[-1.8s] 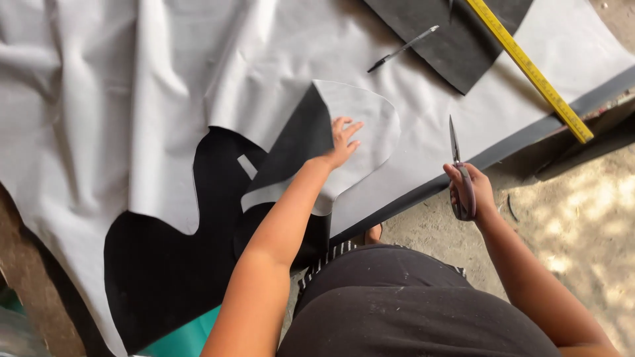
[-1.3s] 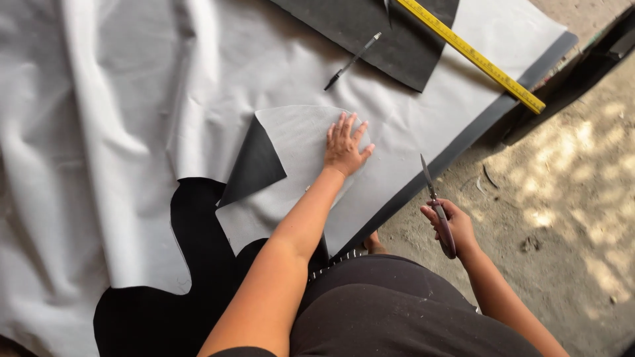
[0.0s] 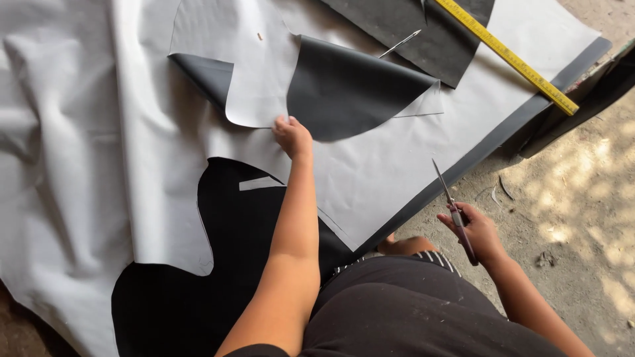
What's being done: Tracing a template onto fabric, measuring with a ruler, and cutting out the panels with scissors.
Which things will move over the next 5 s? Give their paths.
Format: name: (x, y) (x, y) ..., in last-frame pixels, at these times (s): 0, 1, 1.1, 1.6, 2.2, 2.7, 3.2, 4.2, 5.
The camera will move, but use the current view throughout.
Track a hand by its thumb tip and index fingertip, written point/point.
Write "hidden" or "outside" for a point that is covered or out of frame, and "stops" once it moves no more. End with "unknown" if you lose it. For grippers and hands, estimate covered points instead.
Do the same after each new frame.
scissors with maroon handles: (455, 215) (521, 89) (517, 88) (533, 110) (504, 125) (526, 143) (523, 147) (493, 148) (463, 90)
curved grey-and-black fabric panel: (293, 79) (201, 124) (234, 175) (312, 151) (314, 165) (314, 165) (308, 166) (314, 162) (314, 175)
left hand: (290, 117)/(283, 117) (327, 86)/(322, 69) (375, 93)/(373, 78) (449, 114)/(443, 99) (456, 147)/(442, 137) (472, 144)/(455, 117) (457, 138)/(451, 127) (457, 126)/(452, 128) (433, 102)/(421, 93)
right hand: (439, 217)/(449, 210) (514, 92)/(511, 86) (509, 91)/(508, 84) (520, 112)/(519, 109) (494, 130)/(498, 123) (516, 146)/(513, 150) (514, 151)/(522, 162) (485, 161)/(485, 139) outside

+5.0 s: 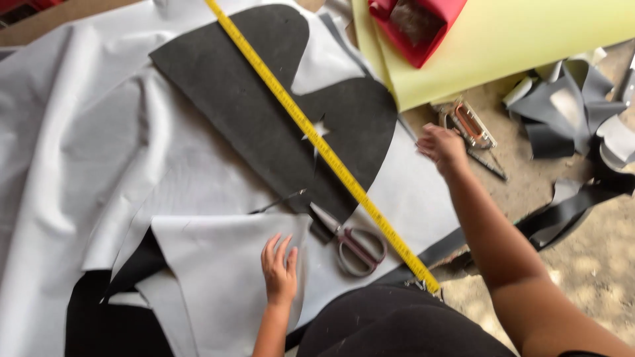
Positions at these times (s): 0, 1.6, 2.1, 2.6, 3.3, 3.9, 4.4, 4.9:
scissors with maroon handles: (345, 238) (345, 238) (345, 238) (345, 238) (345, 238) (345, 238) (359, 237) (396, 220)
large irregular grey fabric offcut: hidden (376, 21) hidden hidden (307, 275) (308, 182) (344, 106) (344, 106)
long black fabric strip with grey backing: hidden hidden hidden hidden (166, 304) (241, 257) (235, 255) (241, 251)
right hand: (427, 127)/(424, 128) (393, 31)/outside unknown

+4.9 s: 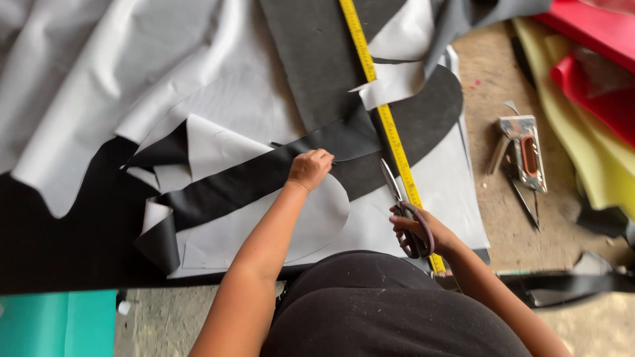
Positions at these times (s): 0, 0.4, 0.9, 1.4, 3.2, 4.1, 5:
scissors with maroon handles: (405, 211) (386, 190) (382, 186) (430, 89) hidden (380, 331) (324, 339)
large irregular grey fabric offcut: (437, 50) (437, 50) (437, 50) (437, 50) (251, 150) (302, 206) (293, 240)
long black fabric strip with grey backing: (248, 180) (255, 190) (254, 193) (195, 184) (173, 228) stops
left hand: (329, 163)/(331, 159) (345, 176)/(345, 178) (346, 183)/(348, 182) (178, 186)/(157, 185) (199, 131)/(152, 119) (302, 290)/(298, 288) (306, 319)/(299, 314)
right hand: (387, 218)/(389, 220) (372, 179)/(377, 193) (368, 173)/(371, 191) (414, 92)/(431, 90) unknown

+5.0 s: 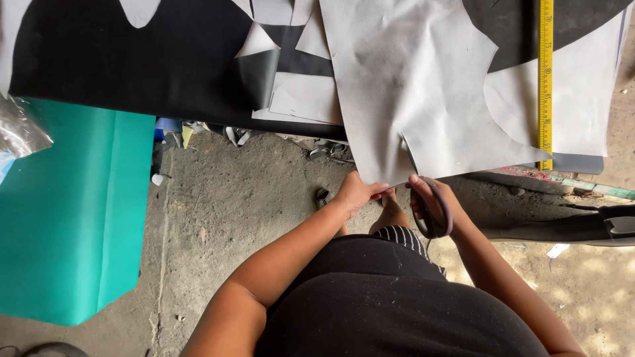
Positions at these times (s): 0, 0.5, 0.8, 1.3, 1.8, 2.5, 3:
scissors with maroon handles: (424, 193) (415, 168) (411, 146) (400, 115) (391, 86) (374, 43) (368, 11)
large irregular grey fabric offcut: (417, 84) (406, 57) (413, 57) (405, 49) (391, 32) (384, 28) (382, 9)
left hand: (390, 184)/(379, 182) (391, 187)/(386, 184) (390, 189)/(384, 188) (381, 200)/(375, 195) (381, 199)/(372, 191) (371, 206)/(365, 195) (375, 206)/(358, 214)
right hand: (409, 175)/(407, 196) (400, 149)/(405, 171) (393, 127)/(398, 147) (374, 93)/(379, 123) (371, 58)/(370, 83) (357, 17)/(360, 46) outside/(358, 15)

